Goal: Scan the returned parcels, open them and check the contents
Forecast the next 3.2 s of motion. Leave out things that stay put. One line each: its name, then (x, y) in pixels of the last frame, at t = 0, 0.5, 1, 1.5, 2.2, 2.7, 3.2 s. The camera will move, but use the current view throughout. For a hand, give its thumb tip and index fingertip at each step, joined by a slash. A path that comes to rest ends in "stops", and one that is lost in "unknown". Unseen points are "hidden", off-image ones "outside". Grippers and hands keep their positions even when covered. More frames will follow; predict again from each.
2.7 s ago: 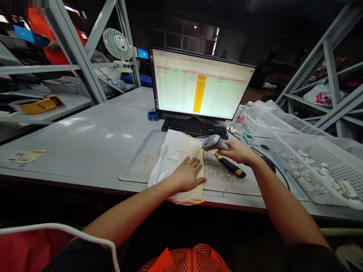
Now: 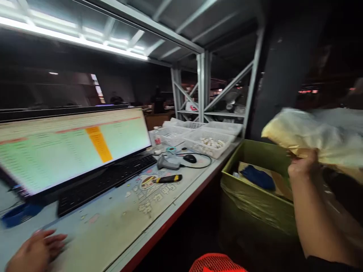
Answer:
right hand: (313, 145)/(291, 143) (225, 148)/(223, 139) (164, 197)/(144, 189) (190, 161)/(189, 156) (190, 165)/(187, 160) (189, 164)/(186, 159) (190, 161)/(188, 157)

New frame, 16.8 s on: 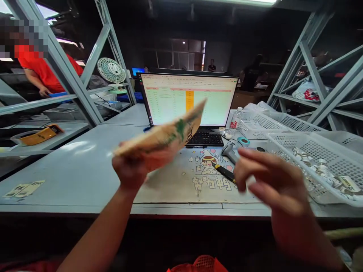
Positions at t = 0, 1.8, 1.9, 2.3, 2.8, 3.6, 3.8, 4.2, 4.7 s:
gray barcode scanner: (230, 153) (192, 153) (191, 153) (186, 155) (177, 160) (228, 150) (234, 155) (235, 160) (235, 160)
brown paper mailer with green tape: (164, 140) (167, 179) (167, 179) (167, 179) (167, 179) (167, 179) (167, 179) (167, 179) (169, 176)
right hand: (244, 168)/(233, 143) (200, 163)/(202, 161) (200, 163)/(202, 161) (196, 164)/(198, 162) (193, 167)/(193, 166) (229, 155)/(233, 157) (234, 161)/(239, 157) (227, 145)/(230, 143) (207, 146)/(209, 144)

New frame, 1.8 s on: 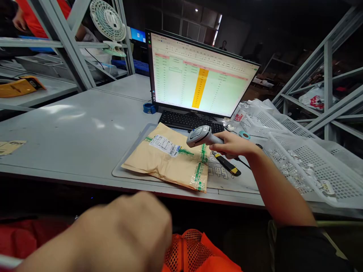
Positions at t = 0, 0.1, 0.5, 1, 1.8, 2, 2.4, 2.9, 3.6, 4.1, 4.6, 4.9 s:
gray barcode scanner: (204, 138) (204, 137) (198, 138) (191, 141) (234, 142) (236, 147) (239, 153) stops
brown paper mailer with green tape: (170, 157) (170, 157) (170, 157) (170, 157) (170, 157) (170, 157) (170, 157) (172, 157) (189, 164) (163, 124) (178, 145) (196, 131)
black and yellow utility knife: (227, 164) (227, 164) (227, 164) (227, 164) (227, 164) (227, 164) (227, 164) (227, 164) (227, 164) (227, 156) (244, 120) (258, 108)
right hand: (209, 149)/(210, 147) (209, 149)/(209, 148) (204, 150)/(205, 148) (201, 152)/(200, 151) (231, 147)/(234, 149) (234, 153)/(238, 150) (231, 137)/(233, 135) (208, 134)/(211, 132) (218, 142)/(216, 139) (225, 157)/(225, 147) (221, 118)/(228, 110) (241, 104)/(247, 97)

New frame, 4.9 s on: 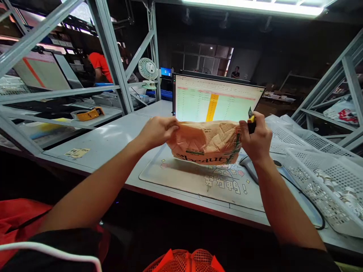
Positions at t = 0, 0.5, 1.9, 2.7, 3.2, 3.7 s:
brown paper mailer with green tape: (205, 142) (193, 154) (170, 155) (149, 156) (162, 159) (167, 167)
black and yellow utility knife: (251, 123) (203, 140) (239, 181) stops
left hand: (174, 125)/(175, 126) (185, 133)/(187, 132) (166, 127)/(165, 134) (164, 123)/(161, 130) (149, 124)/(149, 128) unknown
right hand: (242, 120)/(247, 114) (199, 146)/(197, 137) (167, 146)/(164, 133) (166, 148)/(163, 137) (167, 170)/(164, 176) (185, 204)/(182, 212)

